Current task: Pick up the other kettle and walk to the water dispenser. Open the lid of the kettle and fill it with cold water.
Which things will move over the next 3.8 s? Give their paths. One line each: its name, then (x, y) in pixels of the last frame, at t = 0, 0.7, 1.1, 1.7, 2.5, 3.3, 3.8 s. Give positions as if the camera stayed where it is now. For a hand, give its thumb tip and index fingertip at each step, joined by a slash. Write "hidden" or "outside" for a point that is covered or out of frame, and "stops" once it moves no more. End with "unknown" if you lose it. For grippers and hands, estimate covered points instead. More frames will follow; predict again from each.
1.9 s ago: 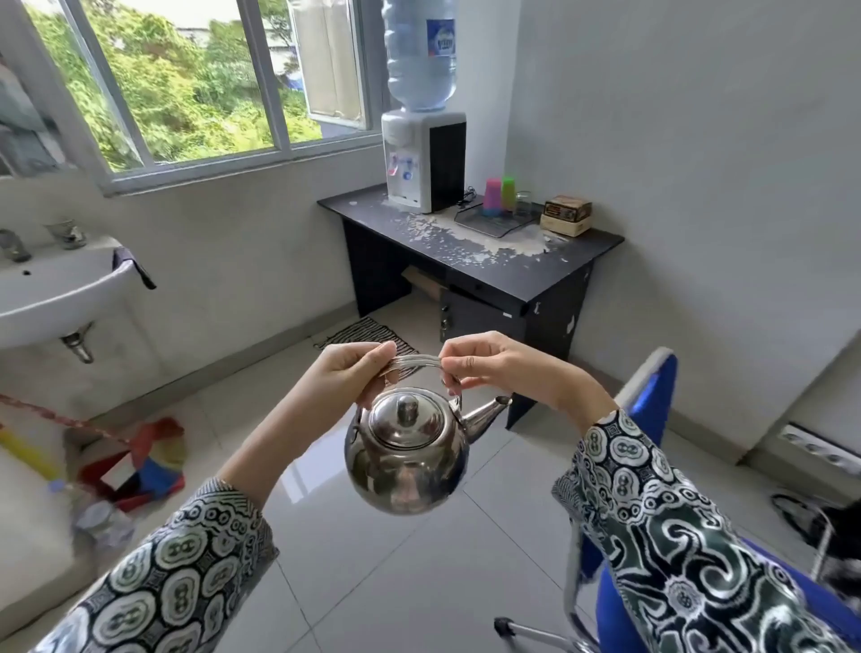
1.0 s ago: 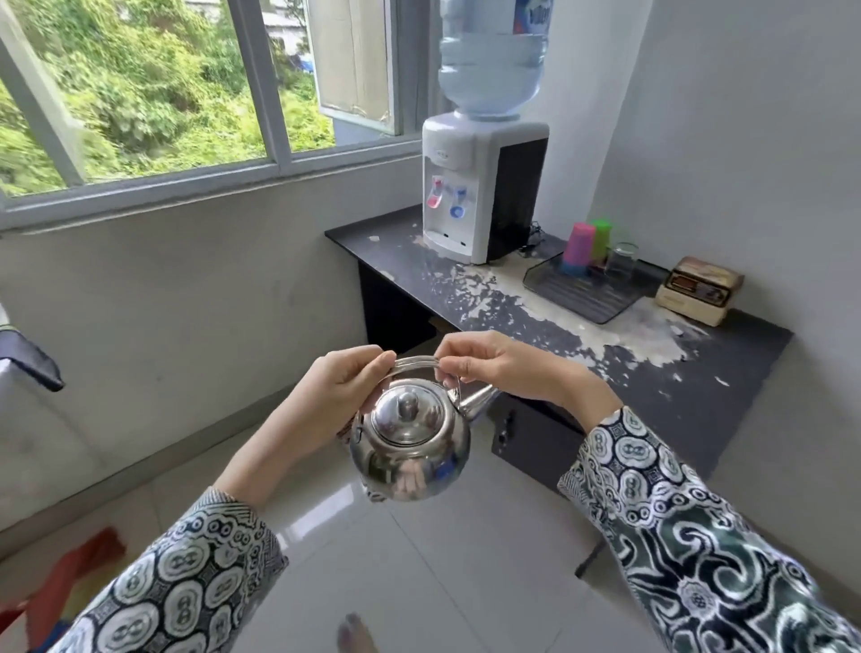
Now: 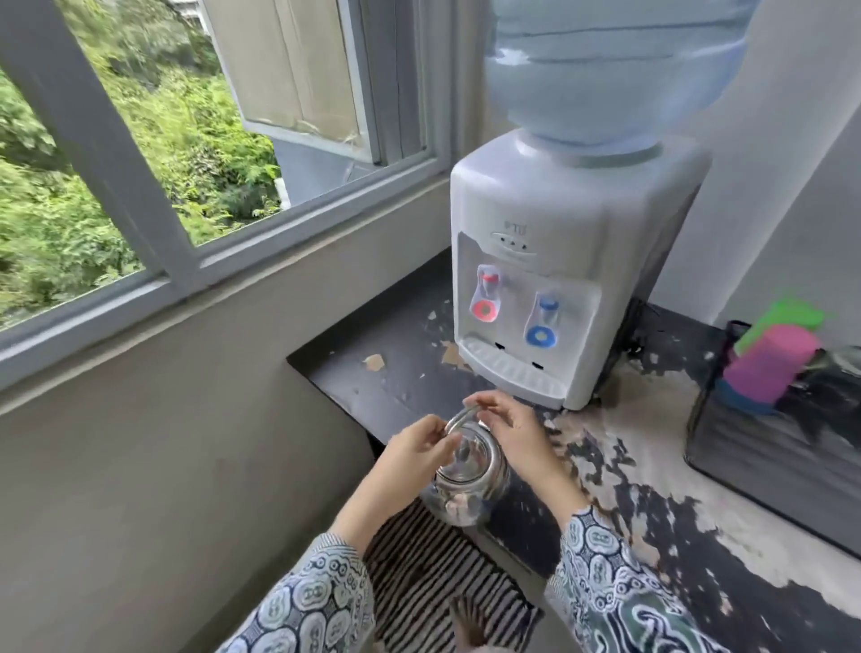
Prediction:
round stainless steel kettle: (464, 475) (457, 386) (452, 375) (448, 386) stops
steel kettle lid with knob: (464, 454) (458, 374) (453, 368) (453, 379) (451, 370) (462, 363) (521, 418)
left hand: (460, 433)/(455, 445) (452, 358)/(448, 367) (436, 346)/(430, 363) (429, 356)/(437, 351) (432, 374)/(457, 355) (428, 378)/(457, 351) (432, 372)/(455, 353)
right hand: (477, 414)/(462, 404) (469, 367)/(475, 363) (477, 369)/(473, 354) (479, 379)/(474, 362) (443, 354)/(476, 359) (468, 347)/(474, 360) (519, 414)/(532, 420)

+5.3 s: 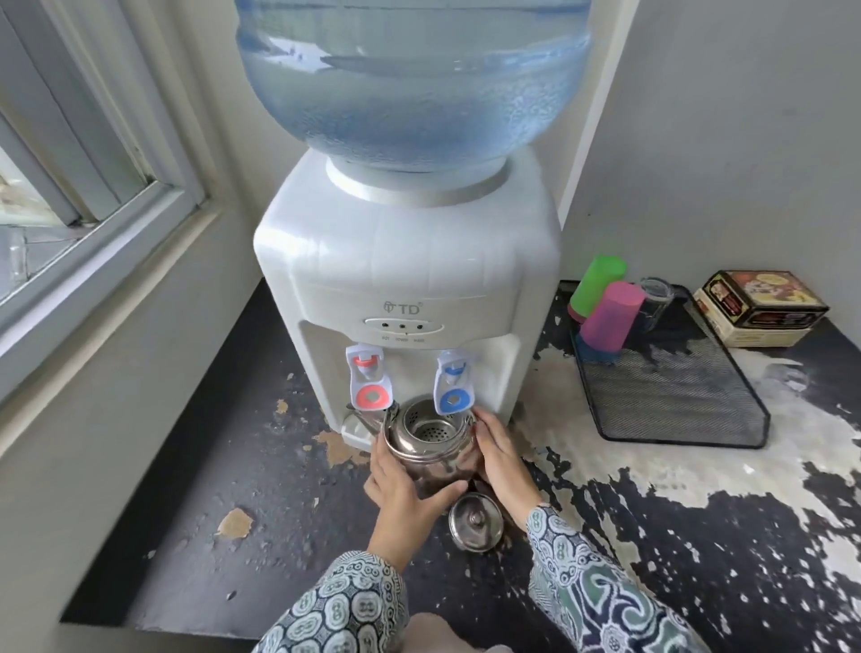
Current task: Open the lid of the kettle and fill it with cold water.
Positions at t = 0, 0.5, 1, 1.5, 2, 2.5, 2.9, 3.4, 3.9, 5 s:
round stainless steel kettle: (432, 444) (444, 440) (453, 439) stops
blue cold water tap lever: (455, 396) (453, 399) (470, 404) (474, 398) (479, 393) stops
left hand: (468, 486)/(387, 426) (485, 472)/(404, 417) (493, 458)/(408, 417) (498, 460)/(404, 419) (497, 451)/(409, 408) stops
right hand: (479, 423)/(464, 404) (456, 404)/(464, 409) (487, 397)/(478, 411) (490, 387)/(492, 413) (497, 382)/(505, 412) (524, 383)/(515, 404) (510, 391)/(495, 407) (523, 390)/(505, 399) (520, 392)/(504, 404) (528, 390)/(509, 396)

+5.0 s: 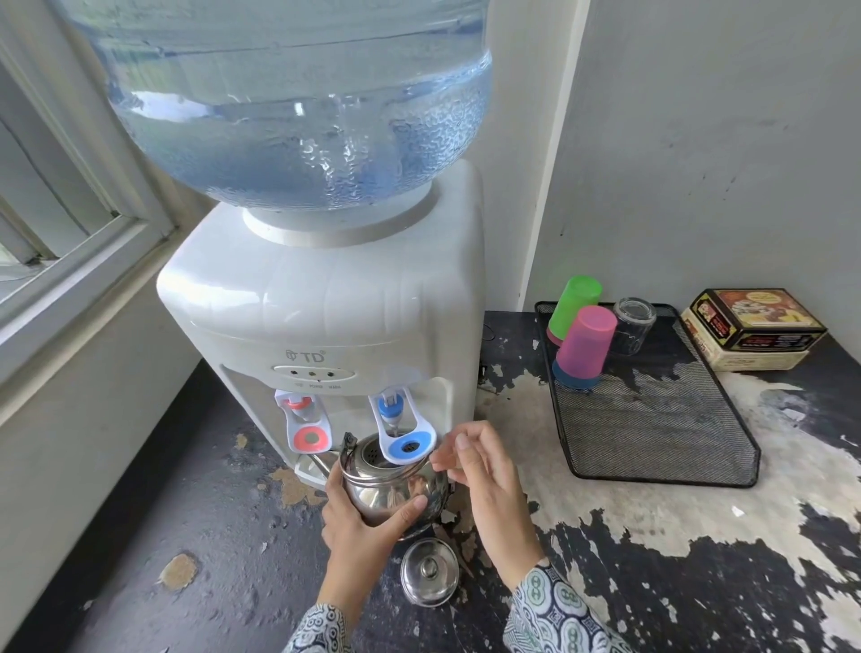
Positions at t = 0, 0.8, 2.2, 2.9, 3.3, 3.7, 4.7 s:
round stainless steel kettle: (391, 482) (388, 483) (342, 539) (325, 566) (322, 568) (301, 575) (307, 573)
steel kettle lid with knob: (429, 572) (429, 572) hidden (412, 575) (372, 508) (286, 574) (288, 564)
blue cold water tap lever: (408, 440) (401, 457) (393, 438) stops
left hand: (430, 509)/(347, 449) (432, 516)/(349, 451) (374, 609)/(297, 520) (328, 641)/(276, 553) (321, 644)/(269, 552) (282, 646)/(260, 553) (257, 642)/(269, 562)
right hand: (458, 439)/(442, 443) (411, 457)/(430, 458) (368, 552)/(389, 512) (419, 572)/(423, 546) (386, 502)/(398, 491) (294, 579)/(306, 547) (300, 564)/(304, 530)

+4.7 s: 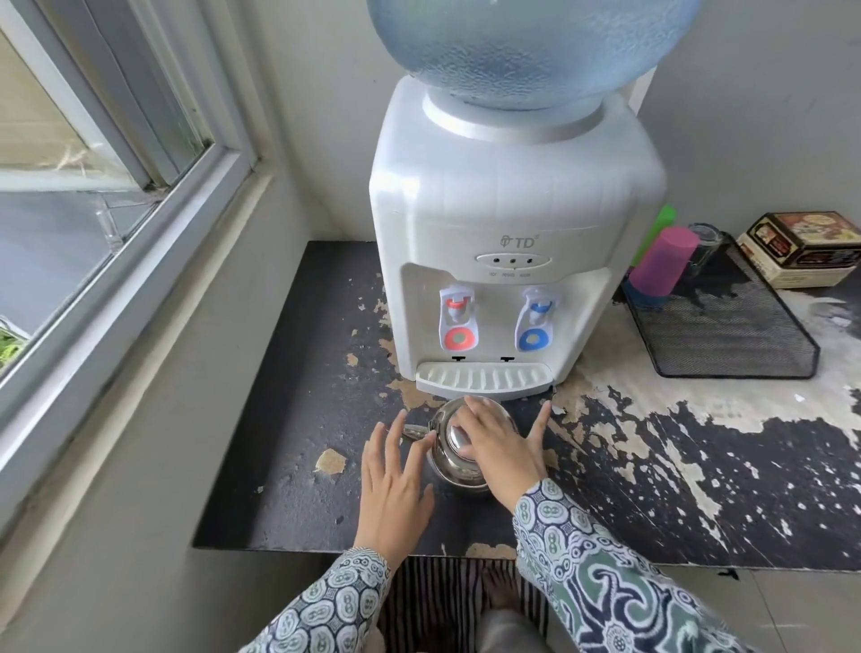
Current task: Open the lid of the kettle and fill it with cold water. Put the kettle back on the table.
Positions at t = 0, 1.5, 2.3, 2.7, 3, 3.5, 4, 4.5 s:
round stainless steel kettle: (468, 447) (470, 451) (813, 602) outside hidden hidden hidden hidden
steel kettle lid with knob: (465, 434) (473, 437) (834, 575) outside hidden hidden hidden hidden
left hand: (426, 505)/(430, 442) (444, 415)/(439, 420) (799, 527)/(744, 527) outside unknown
right hand: (461, 440)/(457, 416) (488, 427)/(491, 409) outside/(846, 553) outside unknown

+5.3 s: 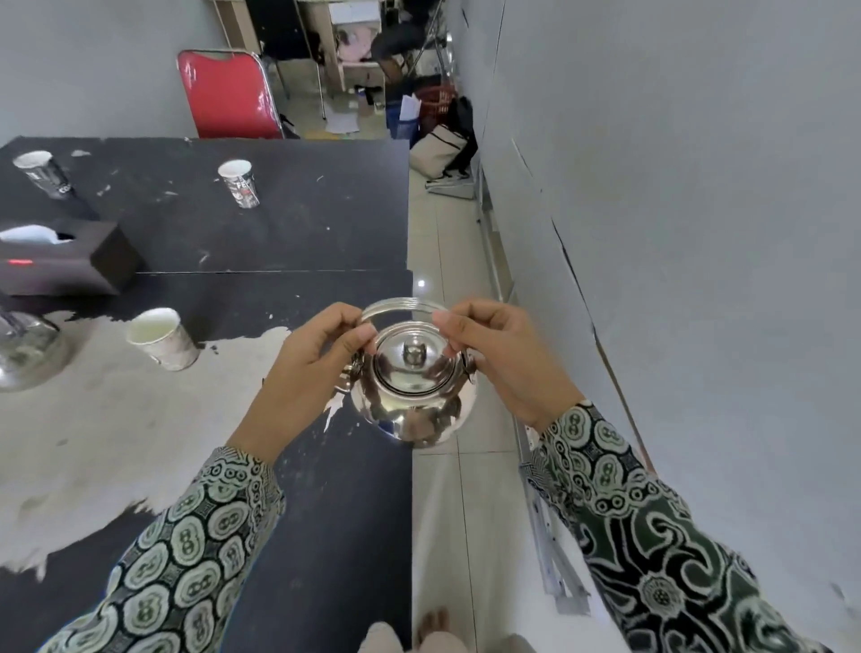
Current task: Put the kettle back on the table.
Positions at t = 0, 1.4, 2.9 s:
round stainless steel kettle: (413, 382) (323, 133) (160, 145)
steel kettle lid with knob: (414, 357) (314, 120) (153, 139)
left hand: (369, 324)/(373, 346) (308, 154)/(287, 129) (194, 175)/(160, 152)
right hand: (430, 316)/(439, 335) (321, 100)/(321, 104) (147, 132)/(151, 134)

